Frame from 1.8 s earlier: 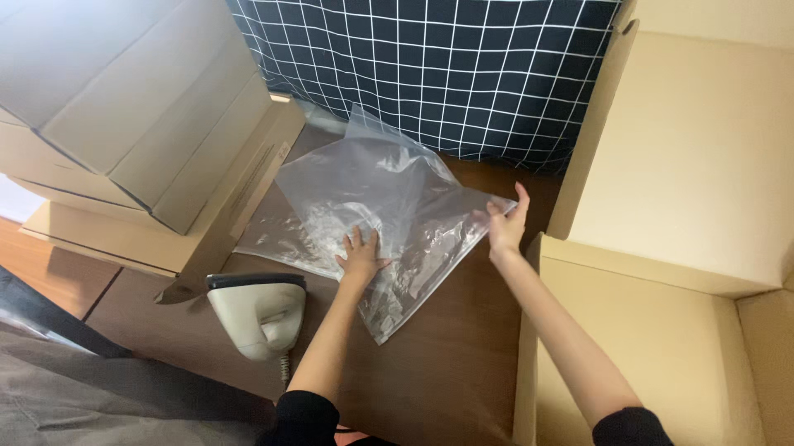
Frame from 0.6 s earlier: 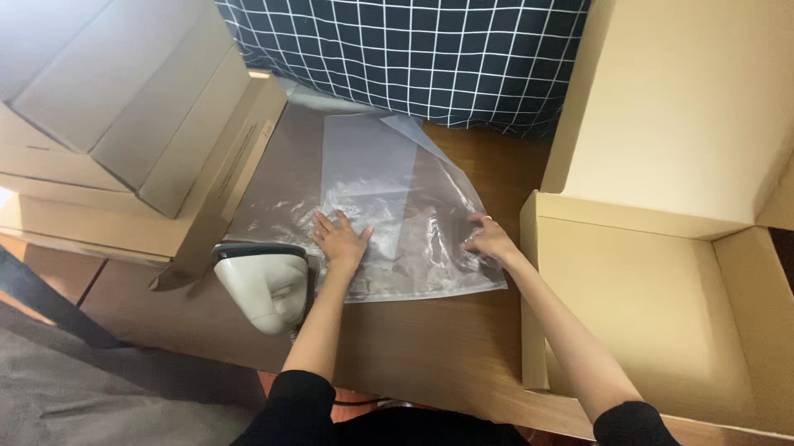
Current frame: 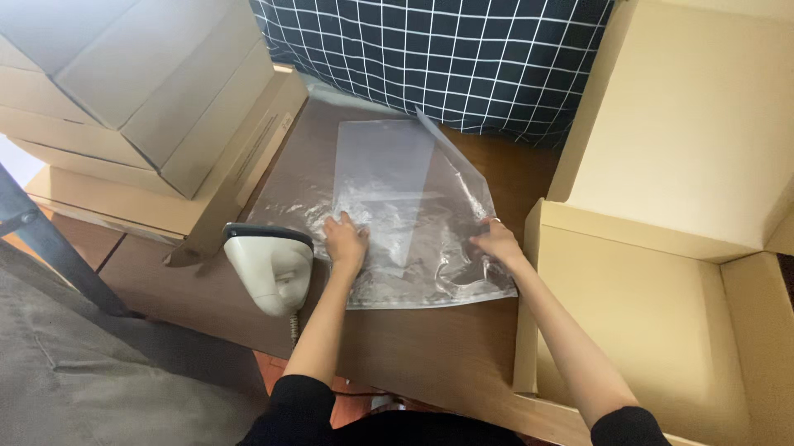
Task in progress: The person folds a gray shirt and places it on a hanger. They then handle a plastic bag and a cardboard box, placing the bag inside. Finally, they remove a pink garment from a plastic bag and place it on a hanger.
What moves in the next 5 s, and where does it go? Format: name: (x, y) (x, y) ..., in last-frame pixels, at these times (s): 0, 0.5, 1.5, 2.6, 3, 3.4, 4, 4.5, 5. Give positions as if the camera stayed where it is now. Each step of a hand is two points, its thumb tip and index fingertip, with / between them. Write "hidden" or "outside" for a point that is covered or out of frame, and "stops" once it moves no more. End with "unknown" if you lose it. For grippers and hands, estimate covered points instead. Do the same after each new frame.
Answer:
clear plastic bag: (407, 223) (409, 217) (351, 178) (356, 176) (353, 165) (347, 169) (345, 171) (340, 175) (350, 185)
white clothes iron: (270, 266) (270, 266) (270, 266) (270, 266) (270, 266) (270, 266) (270, 266) (270, 266) (241, 272)
left hand: (367, 234)/(342, 216) (352, 201)/(345, 199) (316, 139)/(308, 107) (325, 151)/(306, 140) (353, 156)/(332, 139) (359, 180)/(341, 168) (362, 200)/(346, 187) (369, 228)/(365, 209) (326, 276)/(337, 257)
right hand: (467, 246)/(479, 231) (478, 238)/(483, 214) (410, 206)/(401, 193) (422, 207)/(425, 193) (413, 208)/(419, 189) (400, 214)/(405, 193) (395, 242)/(396, 218) (424, 214)/(424, 202) (411, 242)/(410, 228)

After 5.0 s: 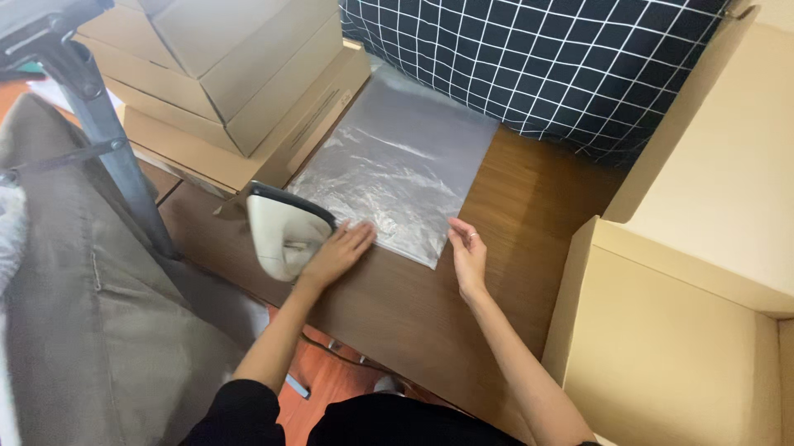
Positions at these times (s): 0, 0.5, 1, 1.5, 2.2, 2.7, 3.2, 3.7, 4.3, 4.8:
cardboard mailer box: (695, 285) (695, 285) (695, 285) (686, 289) (656, 249) (596, 283) (641, 306) (659, 331) (632, 268) (617, 253)
white clothes iron: (285, 232) (238, 219) (259, 226) stops
left hand: (361, 252)/(375, 236) (321, 235)/(336, 217) (433, 194)/(436, 176) (673, 199)/(635, 183) (614, 163)/(600, 149) (547, 211)/(548, 176) (508, 183)/(540, 182) (612, 254)/(612, 190) (579, 272)/(572, 255) (532, 294)/(508, 271)
right hand: (452, 236)/(453, 222) (470, 223)/(472, 210) (559, 240)/(560, 223) outside outside outside outside outside outside (793, 440)/outside

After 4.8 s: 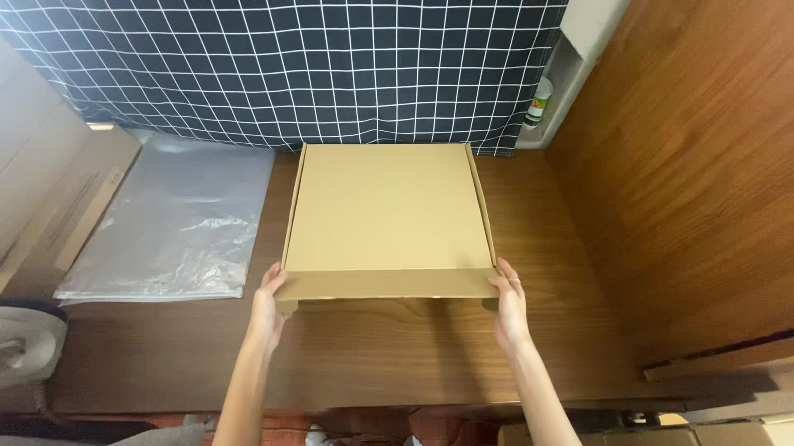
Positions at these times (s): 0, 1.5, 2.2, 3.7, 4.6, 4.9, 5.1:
cardboard mailer box: (390, 213) (391, 209) (390, 206) (416, 269) hidden hidden hidden
left hand: (287, 273)/(279, 265) (291, 288)/(298, 280) (298, 273)/(276, 275) (301, 298)/(306, 292) outside unknown
right hand: (487, 287)/(501, 262) (489, 293)/(498, 287) (472, 282)/(500, 255) (516, 356)/(512, 342) unknown

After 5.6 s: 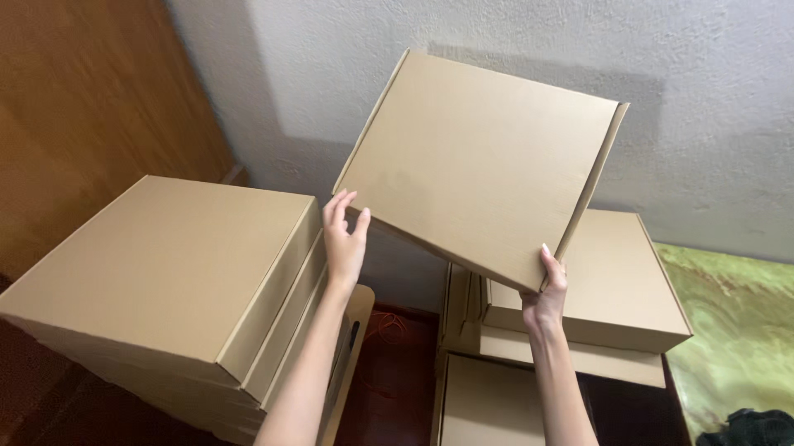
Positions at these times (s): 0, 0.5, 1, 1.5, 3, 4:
cardboard mailer box: (478, 167) (464, 170) (434, 194) (434, 195) (453, 199) (438, 217)
cardboard mailer box: (161, 266) (161, 266) (161, 266) (161, 266) (162, 273) (158, 283)
left hand: (368, 213)/(357, 195) (378, 214)/(381, 204) (362, 225)/(364, 217) (372, 229)/(373, 223) (320, 217)/(321, 210) (329, 255)/(325, 254)
right hand: (545, 253)/(548, 250) (534, 250)/(539, 247) (505, 246)/(509, 251) (504, 244)/(515, 248) (518, 259)/(531, 256) (492, 256)/(514, 264)

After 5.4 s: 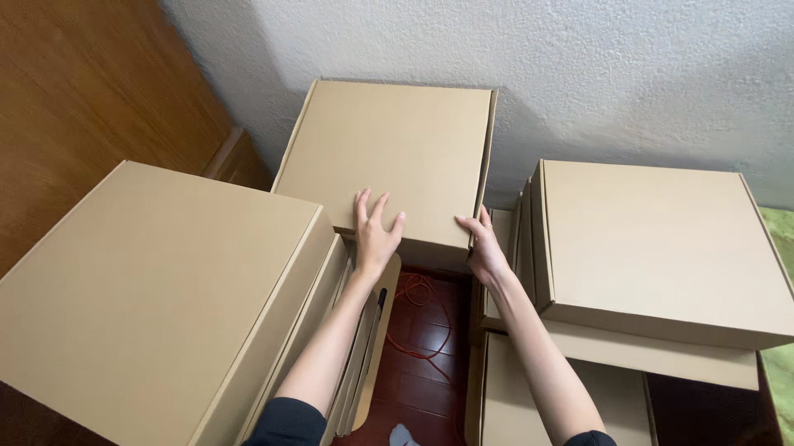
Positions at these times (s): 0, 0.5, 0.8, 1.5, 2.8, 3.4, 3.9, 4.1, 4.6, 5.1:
cardboard mailer box: (391, 161) (389, 156) (382, 157) (374, 151) (350, 202) (351, 195) (334, 182) (332, 179) (319, 183) (319, 183)
left hand: (402, 217)/(389, 197) (405, 211)/(391, 194) (410, 200)/(399, 183) (400, 181)/(389, 167) (369, 180)/(355, 176) (373, 196)/(357, 188) (355, 204)/(339, 193) (354, 197)/(340, 187) (337, 191)/(326, 182) (348, 184)/(342, 177)
right hand: (454, 215)/(475, 198) (443, 215)/(474, 193) (438, 210)/(471, 191) (444, 180)/(466, 183) (388, 213)/(414, 203) (383, 205)/(417, 197) (380, 205)/(407, 202) (389, 211)/(403, 197) (388, 223)/(391, 214) (397, 196)/(396, 188)

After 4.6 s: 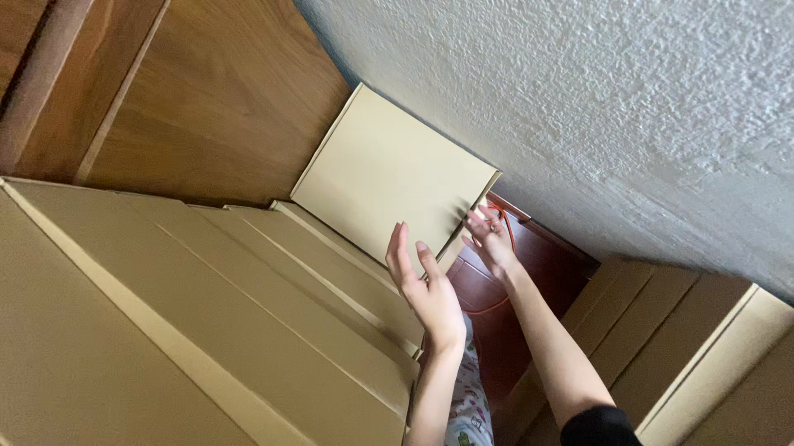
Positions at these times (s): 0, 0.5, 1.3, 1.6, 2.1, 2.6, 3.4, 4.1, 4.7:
cardboard mailer box: (81, 341) (81, 341) (81, 341) (81, 341) (81, 341) (184, 340) outside outside outside
left hand: (419, 247)/(404, 224) (437, 220)/(431, 202) outside outside outside outside outside outside outside
right hand: (472, 228)/(480, 209) (502, 232)/(505, 213) outside outside outside/(207, 414) (236, 346)/(247, 237) outside outside outside

